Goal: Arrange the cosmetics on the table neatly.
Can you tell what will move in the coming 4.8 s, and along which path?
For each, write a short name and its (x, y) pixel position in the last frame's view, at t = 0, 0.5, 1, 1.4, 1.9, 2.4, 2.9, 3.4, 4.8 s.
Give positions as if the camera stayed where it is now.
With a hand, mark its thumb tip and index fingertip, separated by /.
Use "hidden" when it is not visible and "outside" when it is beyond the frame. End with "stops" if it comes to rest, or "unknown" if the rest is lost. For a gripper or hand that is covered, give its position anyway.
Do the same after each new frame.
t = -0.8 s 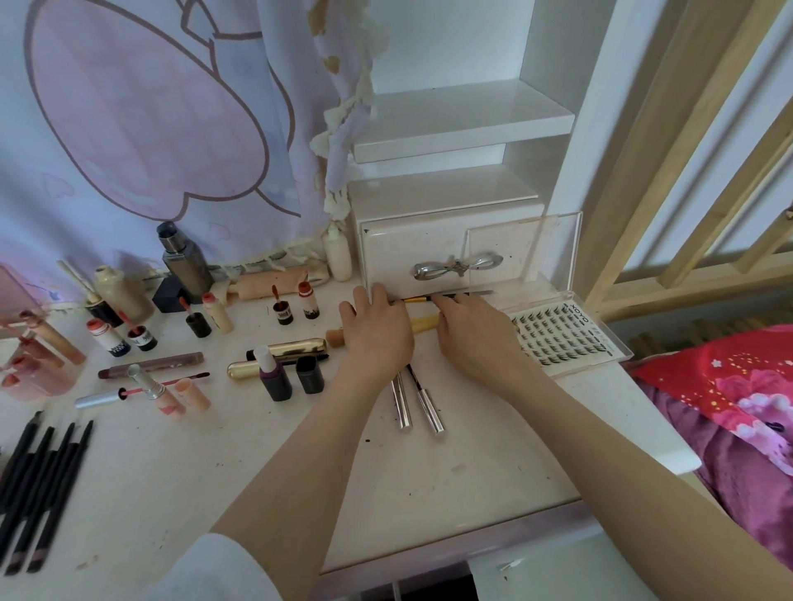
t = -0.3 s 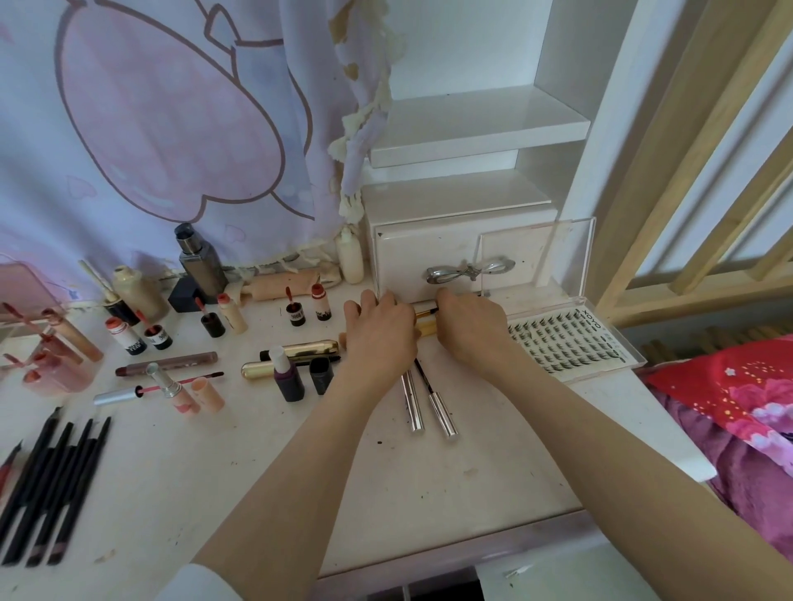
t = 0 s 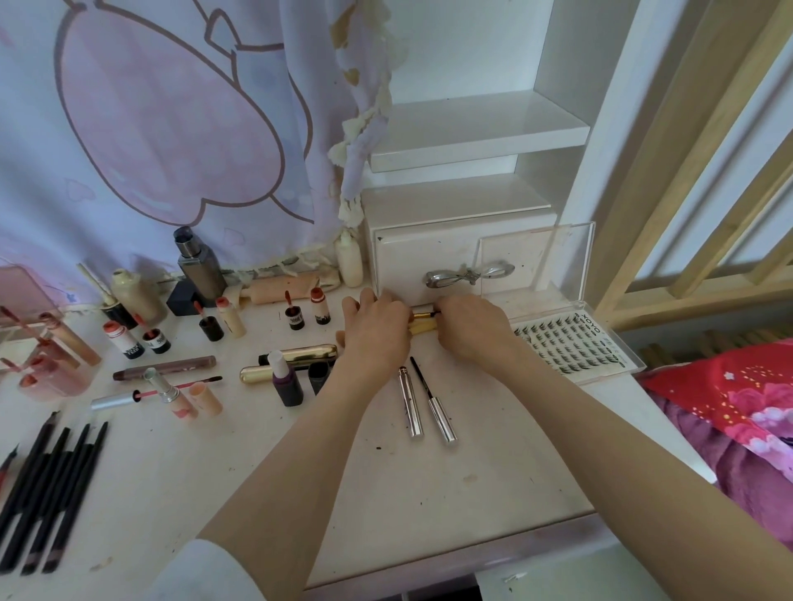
bunch of yellow makeup brushes: (420, 320) (415, 319) (406, 317) (404, 318) (374, 271) (209, 215) outside outside outside
left hand: (403, 321)/(407, 311) (389, 322)/(394, 310) (375, 318)/(392, 307) (373, 320)/(384, 303) (333, 257)/(368, 251) (158, 205)/(169, 196) outside outside outside
right hand: (447, 315)/(442, 313) (439, 313)/(430, 302) (428, 315)/(424, 308) (419, 314)/(419, 308) (379, 275)/(392, 273) (222, 262)/(226, 288) outside outside outside

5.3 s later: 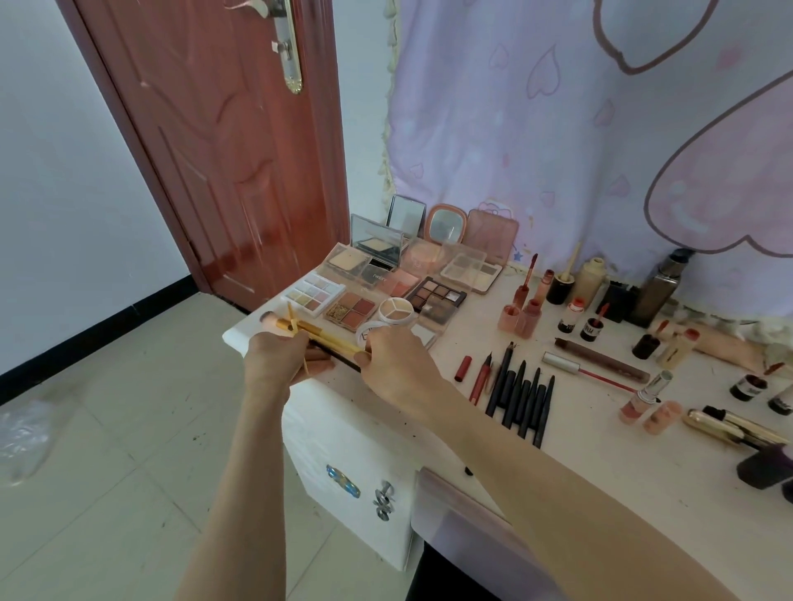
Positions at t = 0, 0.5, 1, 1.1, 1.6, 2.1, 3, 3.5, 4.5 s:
left hand: (304, 341)/(316, 350) (290, 338)/(288, 363) (298, 347)/(297, 341) (301, 345)/(297, 341) (315, 351)/(301, 329) (721, 464)/(716, 418) outside outside outside
right hand: (360, 348)/(369, 354) (352, 376)/(349, 370) (360, 382)/(347, 362) (354, 387)/(347, 368) (373, 368)/(367, 338) outside/(778, 425) outside outside outside

